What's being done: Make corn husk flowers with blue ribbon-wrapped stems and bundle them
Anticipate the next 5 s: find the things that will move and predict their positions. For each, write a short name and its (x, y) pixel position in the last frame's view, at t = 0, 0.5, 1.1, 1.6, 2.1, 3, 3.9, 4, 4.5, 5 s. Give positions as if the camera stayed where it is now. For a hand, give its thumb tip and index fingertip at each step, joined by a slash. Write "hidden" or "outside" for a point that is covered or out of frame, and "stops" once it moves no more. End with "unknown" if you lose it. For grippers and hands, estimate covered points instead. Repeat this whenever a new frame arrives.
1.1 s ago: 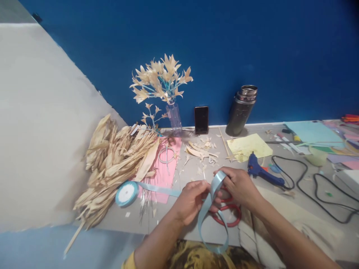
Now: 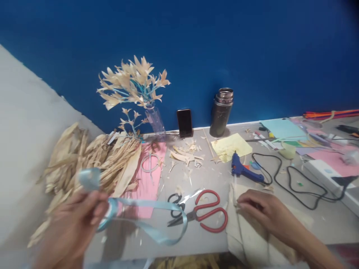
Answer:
long light blue ribbon from spool: hidden (149, 217) (146, 216) (159, 211) (151, 221) (140, 213) (145, 211) (144, 212) (157, 217) (139, 208)
black-handled scissors: (178, 203) (178, 203) (173, 210) (162, 193) (190, 190) (199, 193) (206, 189) (206, 190) (209, 191) (213, 177)
right hand: (239, 204)/(237, 209) (198, 202)/(201, 206) (174, 199)/(174, 196) (184, 179)/(179, 185) (205, 189)/(195, 188) (210, 200)/(201, 208) (224, 188)/(206, 205) (223, 187)/(208, 204) (231, 189)/(204, 214) (215, 178)/(214, 184)

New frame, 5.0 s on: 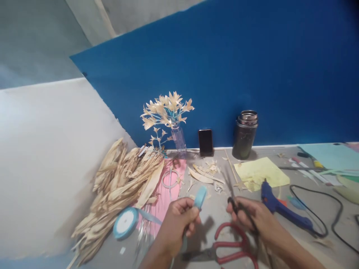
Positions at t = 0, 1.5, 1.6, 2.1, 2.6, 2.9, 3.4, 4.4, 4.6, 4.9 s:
long light blue ribbon from spool: (158, 223) (135, 237) (136, 239) (138, 219) stops
short light blue ribbon piece: hidden (221, 194) (223, 193) (216, 195) (224, 205) (227, 204) (227, 207) (231, 205) (226, 191) (233, 212)
black-handled scissors: (236, 205) (227, 221) stops
small corn husk flower on stem: hidden hidden hidden hidden hidden hidden hidden (190, 190) (195, 191) (204, 195)
left hand: (200, 209)/(194, 216) (138, 163)/(139, 158) (151, 172)/(154, 168) (220, 200)/(224, 203) (238, 224)/(235, 224) (178, 194)/(179, 202) (175, 187)/(178, 192) (184, 182)/(186, 188) (194, 186)/(194, 190) (205, 184)/(207, 185)
right hand: (238, 208)/(238, 215) (226, 185)/(234, 193) (224, 187)/(231, 194) (222, 192)/(223, 196) (222, 191)/(230, 202) (226, 188)/(233, 201) (222, 190)/(233, 204) (225, 188)/(233, 198) (220, 194)/(226, 202) (220, 191)/(225, 202)

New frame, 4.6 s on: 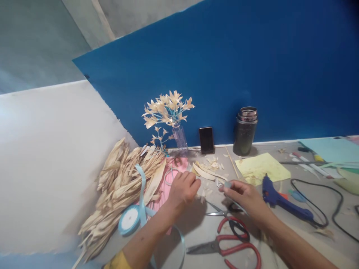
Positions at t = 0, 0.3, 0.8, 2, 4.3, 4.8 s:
short light blue ribbon piece: (228, 186) (235, 205) (239, 204) (229, 182) (241, 164) (241, 164)
blue hot glue gun: (279, 200) (279, 200) (279, 200) (279, 200) (259, 157) (259, 159)
small corn husk flower on stem: (197, 187) (206, 190) (224, 181) hidden (238, 152) (239, 153)
left hand: (196, 182)/(197, 186) (207, 179)/(210, 181) (221, 176)/(224, 179) (231, 180)/(226, 184) (238, 168)/(236, 166) (239, 168)/(237, 166)
right hand: (222, 188)/(228, 196) (222, 185)/(227, 196) (232, 184)/(230, 187) (283, 174)/(279, 179) (261, 160)/(263, 171) (260, 161)/(256, 168)

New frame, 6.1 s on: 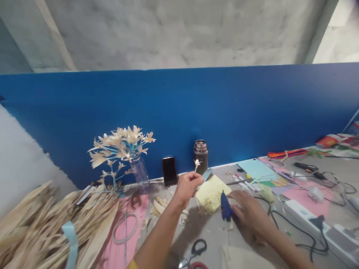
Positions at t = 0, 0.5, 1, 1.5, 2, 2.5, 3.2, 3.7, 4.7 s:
short light blue ribbon piece: (205, 176) (209, 210) (218, 248) (203, 267) (204, 268) (205, 267) outside (194, 251) (191, 249)
blue hot glue gun: (226, 207) (233, 216) stops
small corn husk flower on stem: (197, 166) (197, 207) (196, 224) (195, 245) (200, 235) (200, 234) (192, 238) (192, 238) (188, 238)
left hand: (207, 179)/(201, 183) (211, 210)/(206, 214) unknown
right hand: (230, 206)/(226, 202) (210, 205)/(212, 207) (211, 235)/(215, 242) (196, 249)/(200, 254) (196, 243)/(202, 247) (199, 246)/(201, 247) (191, 259)/(196, 268) (193, 257)/outside (194, 261)/outside

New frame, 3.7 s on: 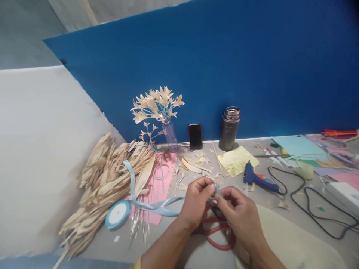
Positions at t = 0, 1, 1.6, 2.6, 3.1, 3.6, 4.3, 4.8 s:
short light blue ribbon piece: (217, 192) (215, 190) (214, 197) (212, 196) (215, 198) (213, 198) (213, 201) (216, 201)
small corn husk flower on stem: (216, 184) (213, 183) (209, 185) (207, 188) (209, 192) (209, 191) (210, 194) (210, 193)
left hand: (216, 186)/(213, 189) (214, 185)/(218, 191) (212, 192)/(209, 193) (213, 195)/(207, 196) (216, 199)/(212, 199) (212, 192)/(209, 197) (212, 192)/(205, 198) (216, 199)/(213, 200)
right hand: (216, 195)/(218, 203) (217, 198)/(217, 204) (213, 204)/(215, 209) (216, 201)/(213, 201) (216, 203)/(219, 208) (217, 199)/(212, 201) (218, 203)/(214, 204) (218, 203)/(218, 207)

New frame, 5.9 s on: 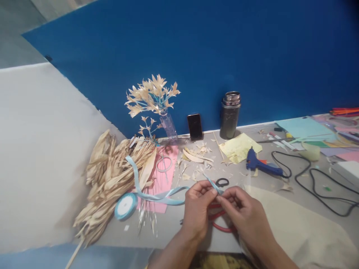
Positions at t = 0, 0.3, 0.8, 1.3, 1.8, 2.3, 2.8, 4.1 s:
short light blue ribbon piece: (216, 188) (215, 186) (228, 199) (221, 170) (223, 145) (228, 150) (234, 156) (232, 154)
blue hot glue gun: (259, 164) (259, 164) (259, 164) (255, 162) (257, 159) (281, 155) (264, 162) (257, 158)
small corn husk flower on stem: (207, 178) (209, 175) (221, 178) (219, 155) (222, 137) (228, 136) (234, 141) (233, 141)
left hand: (219, 190)/(214, 187) (222, 191)/(214, 185) (225, 188)/(221, 192) (221, 163)/(217, 165) (225, 142)/(224, 143) (227, 146)/(225, 148) (230, 154)/(231, 156) (230, 154)/(230, 155)
right hand: (219, 196)/(223, 203) (218, 192)/(224, 194) (227, 186)/(228, 194) (265, 168)/(262, 166) (266, 165)/(264, 161) (282, 157)/(268, 160) (264, 168)/(254, 170) (261, 163)/(256, 160)

